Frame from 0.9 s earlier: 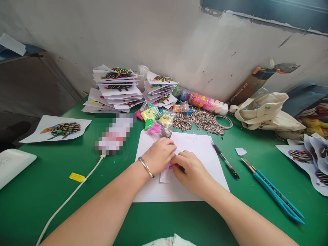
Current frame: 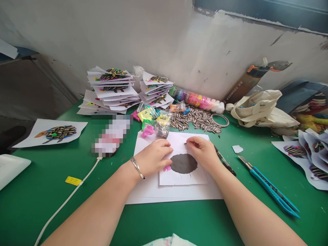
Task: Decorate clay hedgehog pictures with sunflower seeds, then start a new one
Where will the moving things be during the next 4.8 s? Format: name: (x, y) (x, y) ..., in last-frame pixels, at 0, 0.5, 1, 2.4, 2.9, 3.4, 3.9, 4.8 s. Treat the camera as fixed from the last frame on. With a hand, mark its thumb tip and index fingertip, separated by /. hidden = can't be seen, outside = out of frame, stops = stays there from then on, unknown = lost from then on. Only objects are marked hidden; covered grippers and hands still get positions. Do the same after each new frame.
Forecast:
left hand: (173, 160)/(174, 157) (172, 158)/(174, 156) (171, 157)/(175, 155) (170, 153)/(175, 153) stops
right hand: (191, 143)/(187, 144) (187, 164)/(178, 160) (174, 177)/(167, 169) (165, 183)/(163, 166) (167, 182)/(164, 167) (170, 179)/(167, 165) (173, 181)/(171, 166) (172, 183)/(169, 169)

